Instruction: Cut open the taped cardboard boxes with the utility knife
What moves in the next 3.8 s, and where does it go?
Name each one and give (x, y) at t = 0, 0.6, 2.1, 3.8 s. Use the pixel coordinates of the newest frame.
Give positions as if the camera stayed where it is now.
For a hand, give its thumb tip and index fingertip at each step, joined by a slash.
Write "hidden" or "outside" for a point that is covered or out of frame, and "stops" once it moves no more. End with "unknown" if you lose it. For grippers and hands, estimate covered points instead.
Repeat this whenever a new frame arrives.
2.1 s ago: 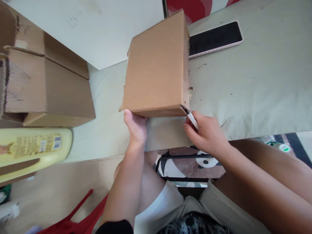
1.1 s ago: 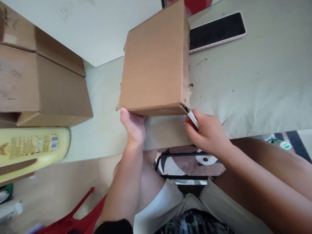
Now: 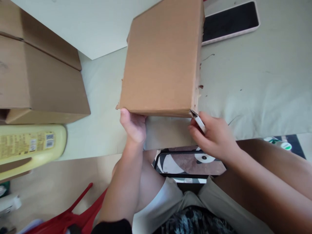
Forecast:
small brown cardboard box: (162, 60) (165, 54) (165, 60) (177, 65)
white utility knife: (199, 122) (203, 119) (235, 117) (220, 99)
left hand: (119, 109)/(137, 91) (126, 112)/(137, 88) (135, 110)/(136, 95) (152, 116)/(136, 75)
right hand: (191, 127)/(196, 131) (194, 125)/(199, 130) (219, 118)/(216, 99) (226, 101)/(210, 102)

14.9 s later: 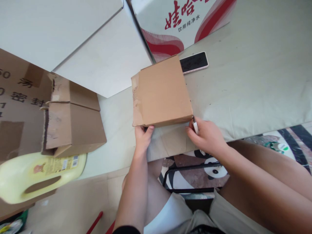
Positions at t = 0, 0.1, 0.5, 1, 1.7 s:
small brown cardboard box: (162, 92) (162, 92) (162, 92) (159, 96) (155, 103)
white utility knife: (196, 127) (196, 127) (196, 127) (200, 126) (203, 124)
right hand: (189, 128)/(192, 130) (188, 128)/(191, 130) (189, 128)/(191, 130) (190, 125)/(198, 132) (195, 121)/(190, 112)

